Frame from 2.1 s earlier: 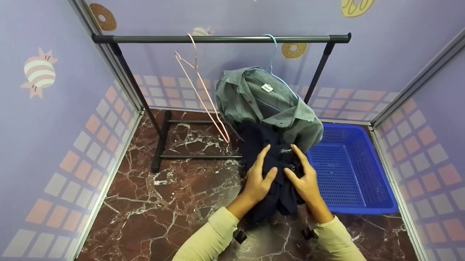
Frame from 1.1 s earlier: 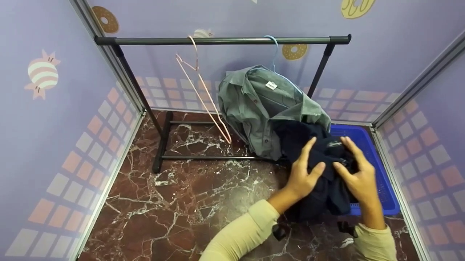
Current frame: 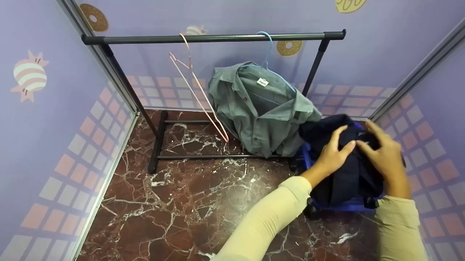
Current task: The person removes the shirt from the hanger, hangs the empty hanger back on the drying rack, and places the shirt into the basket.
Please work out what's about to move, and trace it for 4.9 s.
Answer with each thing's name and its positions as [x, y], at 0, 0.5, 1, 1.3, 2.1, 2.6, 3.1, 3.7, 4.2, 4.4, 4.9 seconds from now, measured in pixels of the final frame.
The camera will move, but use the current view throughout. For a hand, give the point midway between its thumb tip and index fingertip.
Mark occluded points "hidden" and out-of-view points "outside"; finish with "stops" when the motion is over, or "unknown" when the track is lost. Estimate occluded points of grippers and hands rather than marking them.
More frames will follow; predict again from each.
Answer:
dark navy shirt: [347, 159] [342, 169] [338, 165] [340, 163] [342, 161] [338, 166] [337, 166] [336, 166] [334, 168] stops
left hand: [348, 130] [334, 147] [309, 162] [287, 162] [236, 158] [225, 159] [222, 161] [223, 160] [222, 160] [221, 161] [219, 162]
right hand: [359, 128] [349, 136] [330, 155] [318, 166] [314, 173] [342, 139] [329, 138] [317, 146] [311, 128] [304, 129] [305, 140]

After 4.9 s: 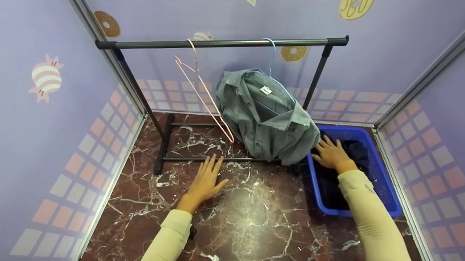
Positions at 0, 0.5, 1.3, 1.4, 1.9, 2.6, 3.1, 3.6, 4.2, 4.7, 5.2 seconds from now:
left hand: [222, 165] [221, 165] [219, 162] [219, 162] [220, 161] [212, 153] [206, 146] [216, 126] [234, 100] unknown
right hand: [310, 145] [308, 151] [332, 143] [330, 145] [325, 149] [332, 134] [328, 126] [313, 115] [292, 103] [292, 102] [297, 97]

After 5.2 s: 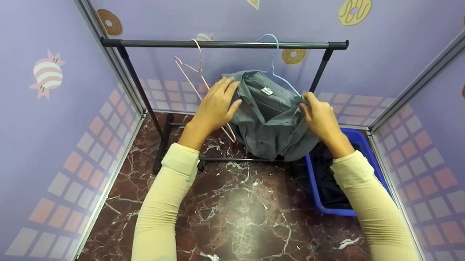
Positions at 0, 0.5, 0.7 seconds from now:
light blue hanger: [275, 78] [278, 85] [280, 92]
left hand: [237, 89] [232, 81] [233, 84]
right hand: [298, 99] [305, 105] [308, 111]

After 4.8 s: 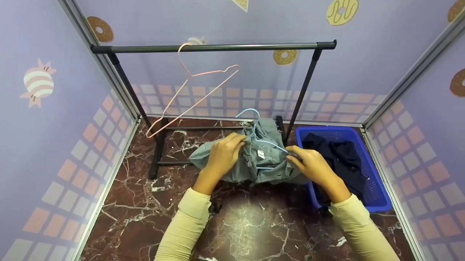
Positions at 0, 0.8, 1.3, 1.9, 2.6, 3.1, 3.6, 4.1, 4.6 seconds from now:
gray-green button-up shirt: [254, 156] [251, 151] [247, 151] [246, 152] [248, 158] [248, 158] [243, 156] [240, 159] [246, 166]
light blue hanger: [254, 145] [243, 136] [241, 130] [242, 130] [252, 134] [252, 134] [275, 128] [301, 110] [297, 110]
left hand: [243, 137] [232, 126] [228, 121] [230, 120] [241, 123] [240, 123] [219, 120] [212, 124] [245, 135]
right hand: [283, 151] [291, 144] [294, 142] [284, 149] [280, 147] [284, 149] [302, 145] [322, 140] [319, 140]

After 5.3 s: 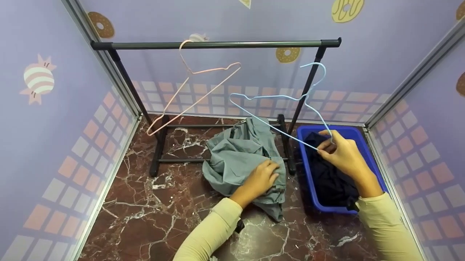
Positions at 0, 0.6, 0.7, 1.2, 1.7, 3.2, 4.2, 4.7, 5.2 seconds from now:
light blue hanger: [292, 109] [280, 88] [277, 85] [263, 77] [236, 79] [226, 89] stops
left hand: [277, 166] [258, 154] [252, 151] [230, 142] [227, 139] [214, 144] [236, 152] [238, 155] [243, 156]
right hand: [315, 139] [306, 120] [305, 116] [295, 107] [271, 106] [285, 132] [263, 152] [266, 151] [260, 152]

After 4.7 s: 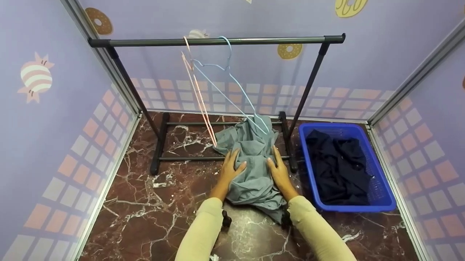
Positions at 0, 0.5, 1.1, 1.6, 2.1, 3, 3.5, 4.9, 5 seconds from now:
left hand: [239, 153] [244, 155] [247, 153] [250, 152] [244, 143] [252, 153] [249, 153] [245, 155] [244, 155]
right hand: [268, 149] [261, 150] [255, 157] [258, 156] [258, 171] [264, 167] [266, 164] stops

